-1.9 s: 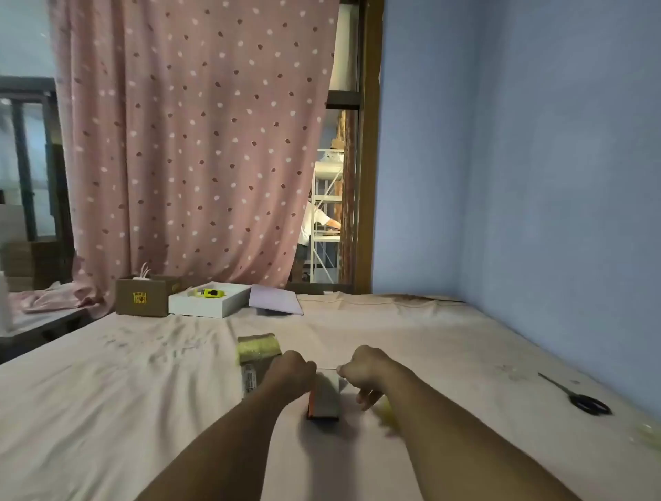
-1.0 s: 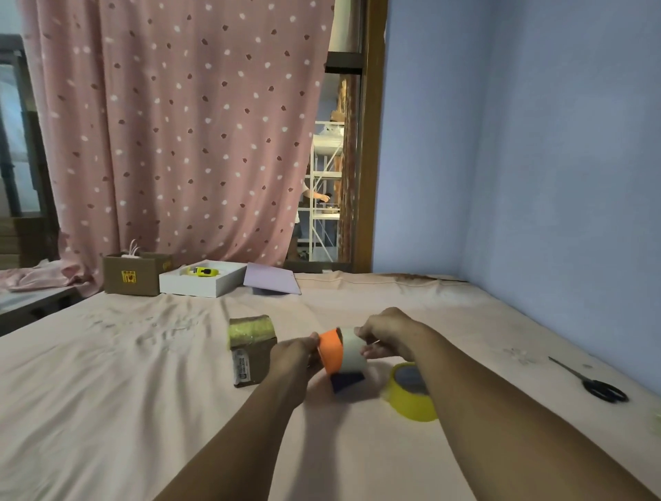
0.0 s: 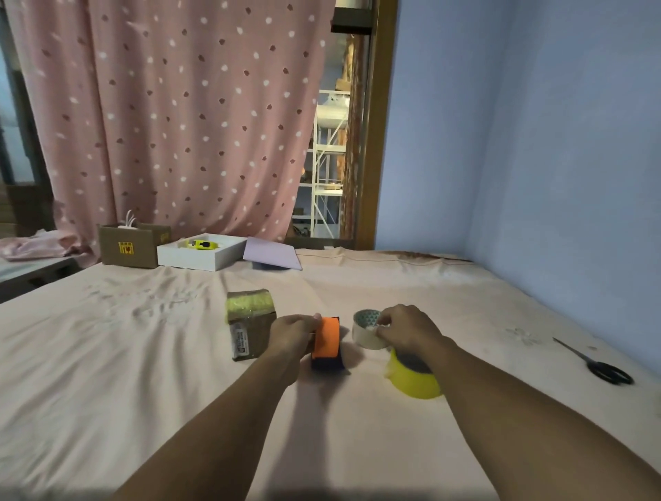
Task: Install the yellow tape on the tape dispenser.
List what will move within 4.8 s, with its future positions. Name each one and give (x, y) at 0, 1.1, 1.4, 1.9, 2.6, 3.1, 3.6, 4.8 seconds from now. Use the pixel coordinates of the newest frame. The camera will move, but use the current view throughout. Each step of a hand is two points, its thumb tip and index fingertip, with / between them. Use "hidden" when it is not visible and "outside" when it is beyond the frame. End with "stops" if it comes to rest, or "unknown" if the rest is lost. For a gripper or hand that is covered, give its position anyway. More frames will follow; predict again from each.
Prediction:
orange and blue tape dispenser: (327, 345) (325, 350) (326, 349) (319, 361) (315, 355) (314, 353) (319, 349) (318, 348)
yellow tape roll: (415, 375) (395, 331) (357, 347) (332, 347) (328, 355) (326, 358) stops
left hand: (320, 317)/(321, 324) (317, 325)/(314, 332) (318, 332)/(315, 333) (313, 324)/(318, 331) (331, 353)/(336, 350) (332, 358)/(334, 347) (332, 363)/(338, 354) (331, 362)/(336, 353)
right hand: (379, 331)/(379, 328) (382, 321)/(394, 334) (356, 331)/(362, 346) (333, 326)/(338, 341) (330, 301)/(337, 319) (340, 321)/(330, 323) (347, 325)/(342, 328) (339, 325)/(348, 323)

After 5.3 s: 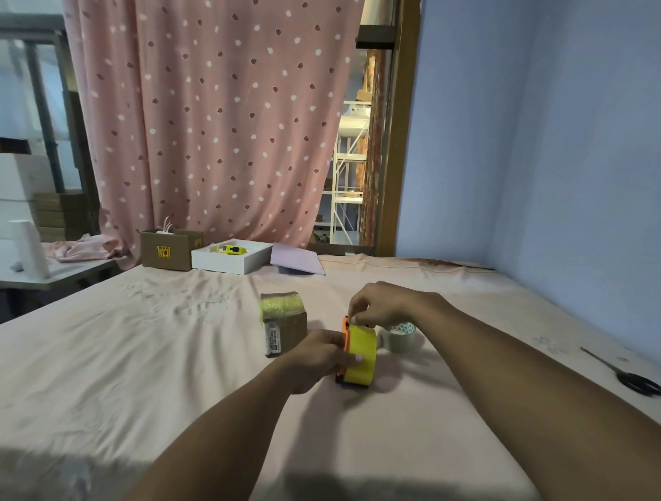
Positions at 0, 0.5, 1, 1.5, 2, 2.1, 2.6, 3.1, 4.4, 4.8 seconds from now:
right hand: (354, 318)/(350, 321) (353, 327)/(362, 324) (355, 320)/(364, 321) (358, 316)/(367, 322) (358, 324)/(367, 321) (359, 323)/(367, 321) (367, 316)/(369, 316) (361, 300)/(353, 295) (363, 331)/(360, 325) (369, 332)/(364, 326)

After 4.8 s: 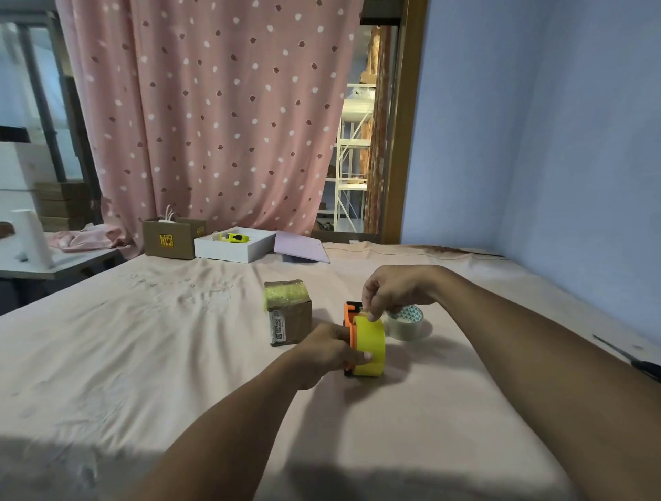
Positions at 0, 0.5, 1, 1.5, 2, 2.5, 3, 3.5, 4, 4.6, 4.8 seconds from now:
orange and blue tape dispenser: (351, 335) (350, 335) (350, 333) (350, 333) (352, 331) (382, 338) (388, 356) (389, 358) (390, 361) (392, 366) (393, 370)
yellow tape roll: (369, 346) (368, 346) (368, 346) (368, 346) (364, 349) (364, 360) (362, 377) stops
left hand: (374, 361)/(372, 352) (371, 360)/(369, 351) (369, 360)/(370, 349) (368, 359)/(370, 348) (369, 345)/(374, 344) (374, 342)/(374, 352) (379, 348)/(377, 363) (384, 346)/(375, 363) (385, 347)/(377, 366) (381, 364)/(387, 372) (381, 370)/(385, 374)
right hand: (375, 321)/(370, 314) (365, 316)/(367, 305) (368, 313)/(358, 303) (366, 312)/(353, 302) (368, 313)/(362, 303) (383, 311)/(380, 301) (375, 330)/(382, 326) (377, 344)/(388, 333) (381, 346)/(388, 336) (383, 347)/(392, 343) (385, 350)/(393, 347)

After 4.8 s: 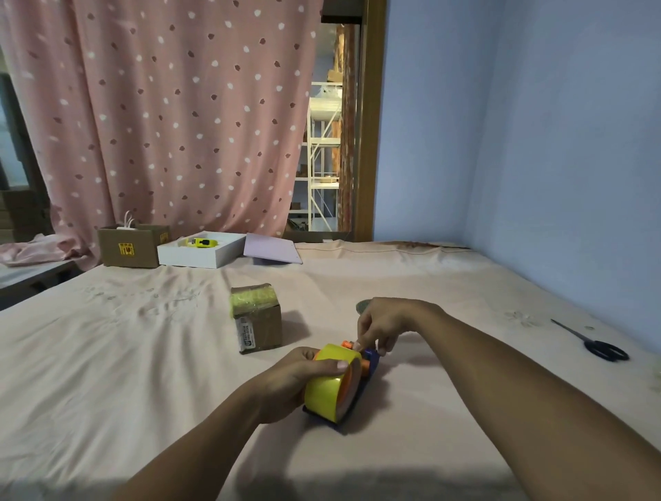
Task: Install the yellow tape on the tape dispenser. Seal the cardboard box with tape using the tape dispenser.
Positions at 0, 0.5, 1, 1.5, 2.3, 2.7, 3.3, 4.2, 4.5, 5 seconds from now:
orange and blue tape dispenser: (362, 370) (360, 374) (353, 372) (346, 327) (338, 291) (331, 269) (314, 278) (323, 293) (325, 294) (329, 293)
yellow tape roll: (333, 384) (332, 384) (324, 391) (321, 342) (320, 321) (322, 301) (339, 300) (355, 292) (355, 296) (360, 293)
left hand: (350, 371)/(355, 374) (346, 372)/(348, 375) (338, 364)/(333, 383) (316, 313)/(329, 318) (311, 294)/(310, 315) (233, 297)/(217, 291) (294, 319)/(292, 310) (272, 301)/(301, 318) (295, 302)/(297, 321) (296, 331)/(302, 339)
right hand: (356, 349)/(364, 346) (362, 348)/(372, 345) (378, 348)/(378, 341) (349, 303)/(330, 309) (314, 317)/(308, 307) (321, 294)/(320, 278) (323, 287)/(306, 260) (332, 279)/(306, 276) (332, 285)/(308, 279) (337, 282)/(311, 274)

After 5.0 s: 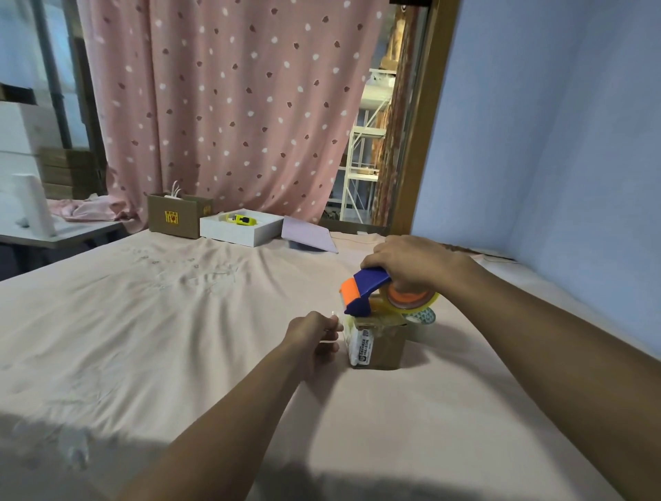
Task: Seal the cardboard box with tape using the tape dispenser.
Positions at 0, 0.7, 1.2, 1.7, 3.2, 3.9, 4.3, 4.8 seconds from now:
orange and blue tape dispenser: (374, 288) (375, 292) (373, 291) (375, 291) (458, 317) (448, 325) (435, 323) (425, 319)
yellow tape roll: (408, 293) (409, 298) (408, 299) (408, 298) (493, 334) (484, 338) (472, 337) (464, 323)
small cardboard box: (376, 340) (376, 340) (376, 340) (388, 341) (394, 335) (408, 348) (385, 346) (384, 348)
left hand: (335, 322)/(341, 331) (334, 338)/(342, 338) (346, 345)/(365, 337) (387, 354)/(357, 293) (383, 360)/(356, 295) (418, 286)/(412, 289) (393, 317)/(392, 295) (393, 320)/(388, 311)
right hand: (384, 278)/(357, 267) (384, 284)/(359, 270) (384, 287)/(358, 270) (386, 290)/(360, 267) (482, 317)/(447, 299) (459, 319)/(435, 306) (445, 324)/(421, 301) (439, 309)/(430, 299)

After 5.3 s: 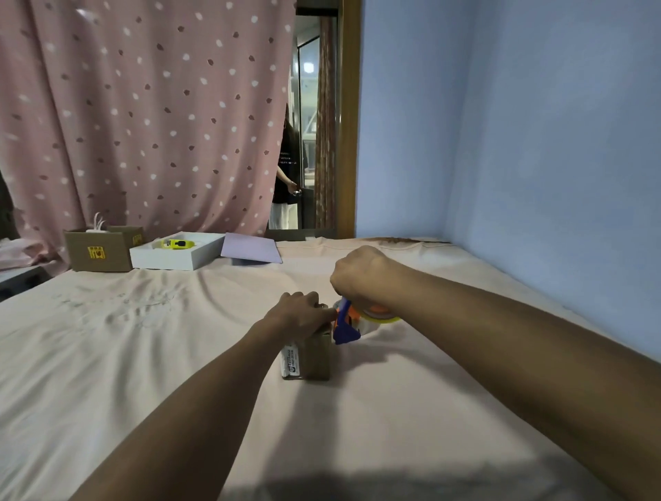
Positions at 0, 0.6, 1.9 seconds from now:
orange and blue tape dispenser: (351, 318) (381, 311) (407, 361)
yellow tape roll: (379, 310) (417, 322) (397, 382)
small cardboard box: (307, 352) (306, 354) (288, 352)
left hand: (323, 321)/(323, 316) (326, 301)/(320, 294) (320, 300)/(294, 299)
right hand: (355, 306)/(349, 289) (395, 302)/(392, 295) (378, 347)/(406, 334)

